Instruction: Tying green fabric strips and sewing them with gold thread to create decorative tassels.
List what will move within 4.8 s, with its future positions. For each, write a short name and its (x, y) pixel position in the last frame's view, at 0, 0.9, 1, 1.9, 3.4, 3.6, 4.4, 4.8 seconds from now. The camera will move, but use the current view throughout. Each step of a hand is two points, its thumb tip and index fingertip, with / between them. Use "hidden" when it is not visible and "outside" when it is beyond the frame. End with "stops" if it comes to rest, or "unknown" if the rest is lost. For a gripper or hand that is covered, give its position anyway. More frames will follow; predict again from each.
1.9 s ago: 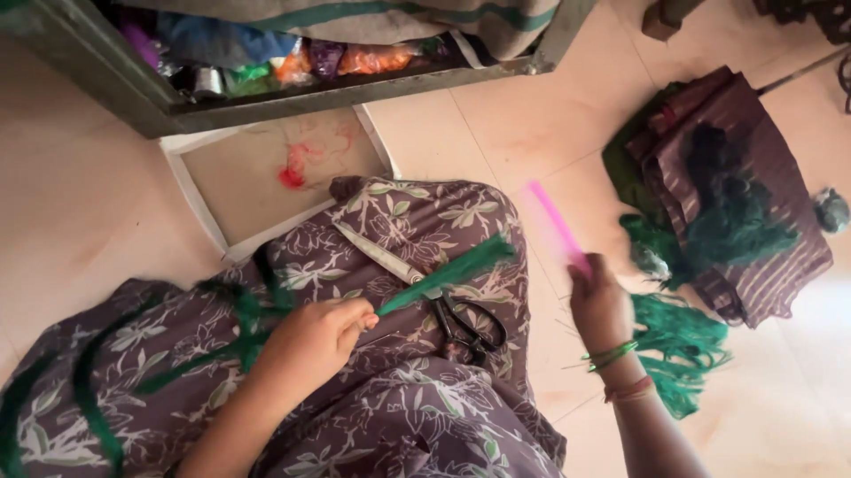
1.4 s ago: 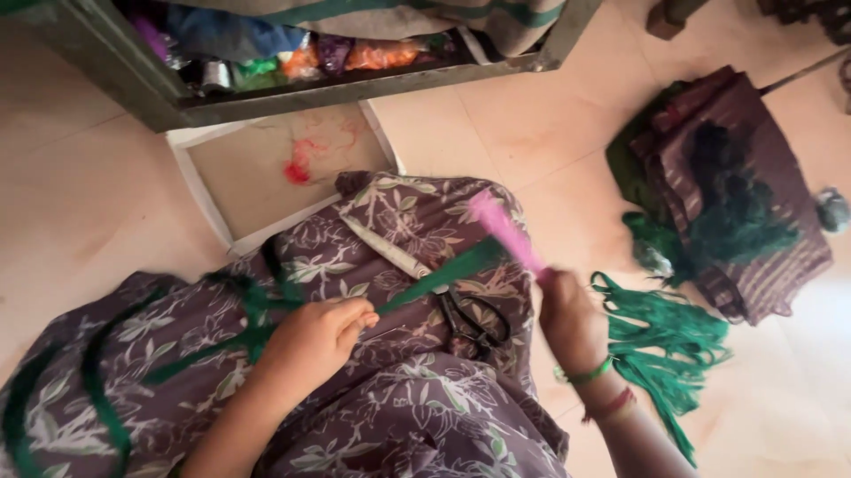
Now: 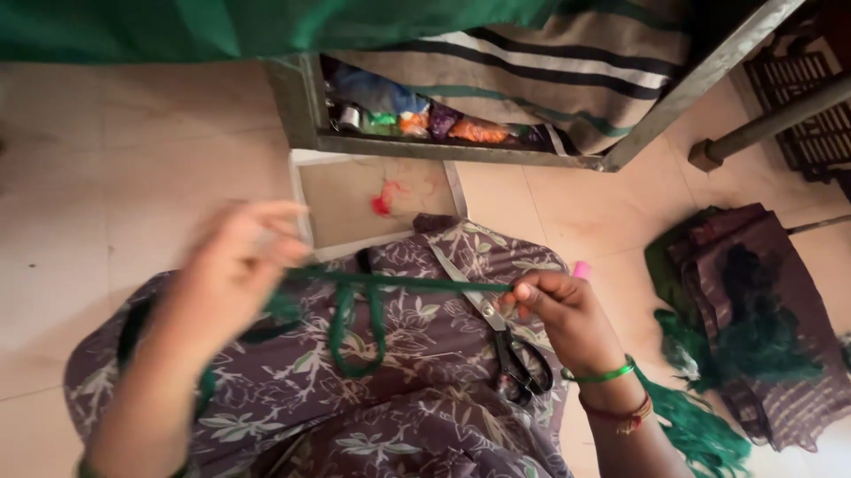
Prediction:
black-handled scissors: (495, 321) (495, 321) (495, 321) (554, 357) (457, 264) stops
green thread bundle: (399, 281) (284, 333) (284, 332) (251, 327) (365, 273) (356, 284) (229, 331) (246, 324)
left hand: (288, 248)/(293, 225) (451, 322)/(445, 314) (454, 322)/(445, 318) (400, 234)/(390, 236) (373, 213)/(360, 214) (364, 214)/(352, 217) (363, 225)/(361, 228) (402, 262)/(402, 256)
right hand: (518, 291)/(506, 299) (466, 310)/(462, 317) (472, 309)/(468, 316) (565, 420)/(573, 389) (631, 338)/(629, 330) (573, 351)/(555, 354) (480, 353)/(466, 343) (469, 336)/(470, 327)

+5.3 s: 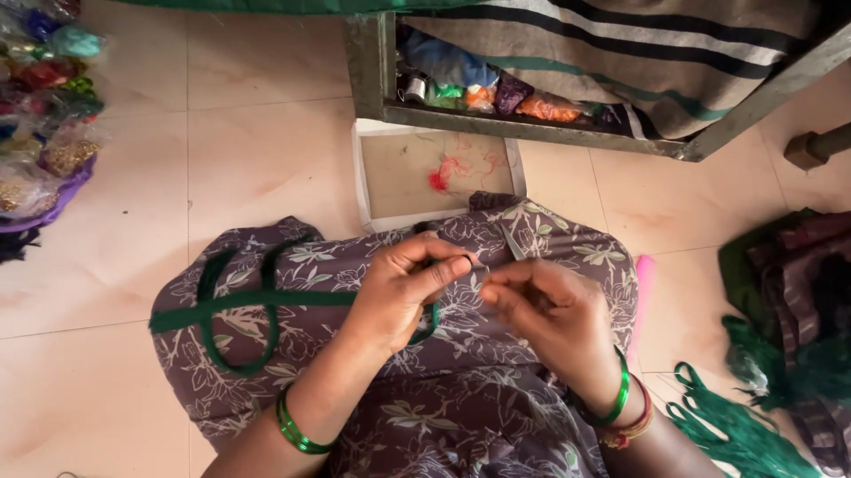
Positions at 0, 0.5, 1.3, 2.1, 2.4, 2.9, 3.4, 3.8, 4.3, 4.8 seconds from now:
green thread bundle: (299, 299) (275, 300) (287, 319) (280, 316) (277, 316) (324, 311) (366, 326) (604, 288) hidden (715, 297)
large steel needle: (484, 276) (480, 282) (475, 292) (470, 303) (476, 327) (482, 339) (488, 352) (493, 363) (491, 256) hidden
left hand: (459, 266)/(464, 260) (462, 286)/(465, 289) (462, 281)/(469, 270) (460, 285)/(466, 279) (466, 300)/(470, 297) (480, 306)/(483, 297) (474, 308)/(475, 300) (478, 335)/(481, 332) (461, 209)/(474, 209) (495, 341)/(493, 346)
right hand: (494, 297)/(493, 286) (484, 297)/(477, 276) (490, 304)/(485, 287) (479, 304)/(474, 292) (489, 302)/(487, 281) (500, 286)/(497, 286) (540, 277)/(528, 266) (669, 197)/(655, 196) (518, 241)/(527, 209) outside

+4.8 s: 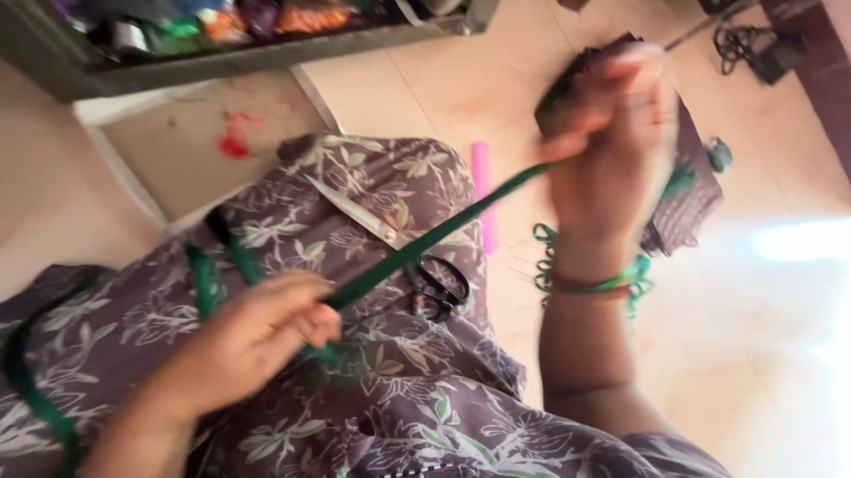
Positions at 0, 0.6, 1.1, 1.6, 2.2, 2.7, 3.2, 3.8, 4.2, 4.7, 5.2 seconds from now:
pink comb: (484, 197) (484, 197) (484, 197) (484, 197) (484, 197) (447, 163) (498, 151) (475, 145) (428, 166) (477, 191) (477, 191)
green thread bundle: (425, 243) (641, 322) hidden hidden (623, 328) stops
green thread bundle: (223, 266) (223, 266) (198, 281) (265, 323) (385, 230) (370, 237) (347, 255) (330, 256) (319, 263) (322, 273) (81, 392)
left hand: (324, 323)/(328, 326) (85, 280)/(82, 283) (287, 335)/(253, 319) (250, 342)/(253, 344) (303, 275)/(307, 277) (278, 310)/(282, 315) (241, 331)/(244, 335) (213, 338)/(219, 337) (217, 340)/(222, 339) (210, 347)/(217, 349) outside
right hand: (645, 89)/(613, 92) (628, 305)/(624, 304) (473, 166)/(467, 162) (317, 308)/(309, 300) (500, 188)/(509, 176) (494, 195)/(501, 187) (499, 195)/(509, 187) (477, 196)/(482, 181) (471, 199)/(477, 187) (446, 207)/(437, 193) (289, 280)/(293, 288)

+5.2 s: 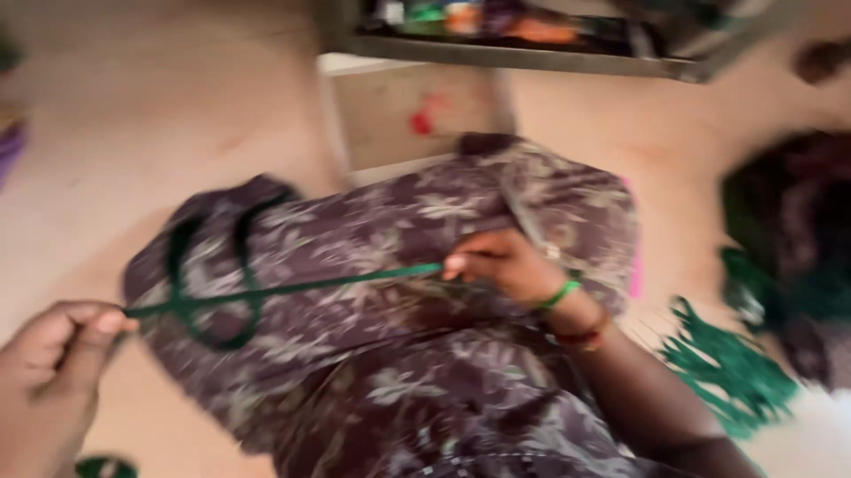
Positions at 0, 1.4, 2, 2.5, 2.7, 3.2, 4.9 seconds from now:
black-handled scissors: (543, 243) (555, 266) (500, 268) (499, 256) (525, 273) stops
green thread bundle: (293, 289) (265, 321) (394, 201) (395, 149) (406, 151) (440, 200) hidden
left hand: (121, 315)/(134, 321) (414, 173)/(404, 172) (395, 145)/(395, 156) (385, 152)/(384, 158) (397, 157)/(394, 158) (436, 205)/(433, 204) unknown
right hand: (452, 266)/(448, 273) (553, 338)/(564, 306) (543, 346)/(518, 340) (501, 328)/(515, 315) (553, 335)/(559, 304) (567, 285)/(578, 263) (361, 313)/(318, 301)

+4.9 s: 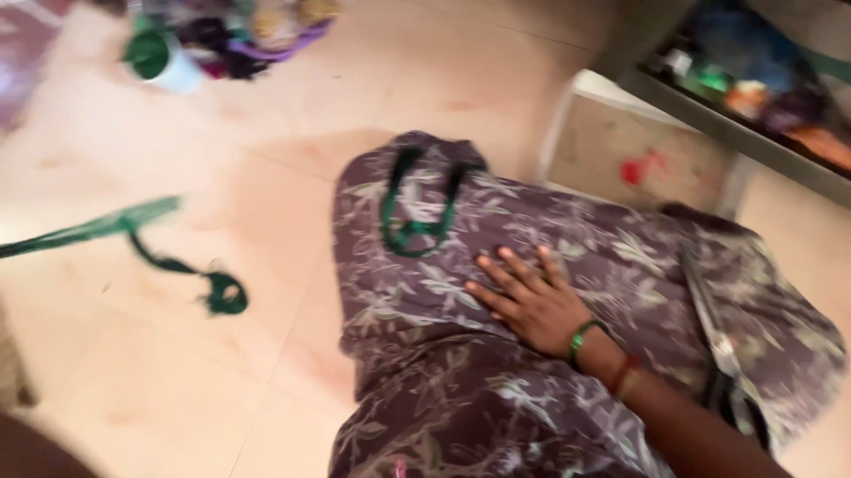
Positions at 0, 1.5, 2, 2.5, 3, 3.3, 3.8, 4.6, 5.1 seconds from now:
green thread bundle: (418, 226) (179, 171) (252, 264) (289, 275) hidden hidden hidden hidden hidden
right hand: (498, 313)/(471, 282) (502, 326)/(481, 297) (498, 324)/(475, 296) (500, 339)/(482, 312) (679, 351)/(676, 326) outside unknown

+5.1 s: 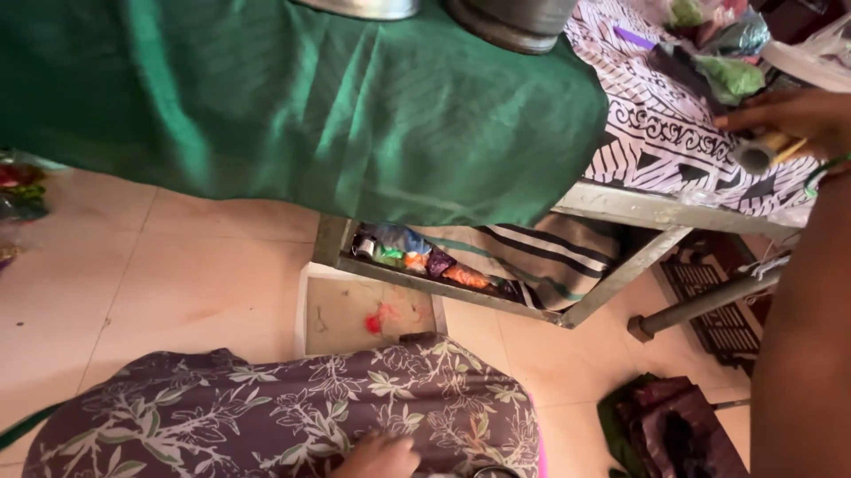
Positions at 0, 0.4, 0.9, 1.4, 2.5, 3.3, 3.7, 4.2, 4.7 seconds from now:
gold thread spool: (771, 149) (714, 124) (468, 359) (439, 340) (494, 322) (429, 371) (152, 466) (468, 342) (480, 313)
left hand: (413, 477)/(403, 468) (410, 353)/(384, 332) (405, 344)/(405, 339) (403, 351)/(410, 358) (238, 351)/(255, 351) (185, 377)/(195, 378) (283, 431)/(302, 422) (264, 398)/(266, 398) (156, 355)/(175, 365)
right hand: (712, 124)/(737, 117) (669, 105)/(688, 78) (485, 337)/(459, 341) (450, 357)/(444, 325) (509, 309)/(485, 286) (432, 379)/(440, 336) (185, 473)/(185, 402) (468, 312)/(469, 315) (486, 300)/(486, 296)

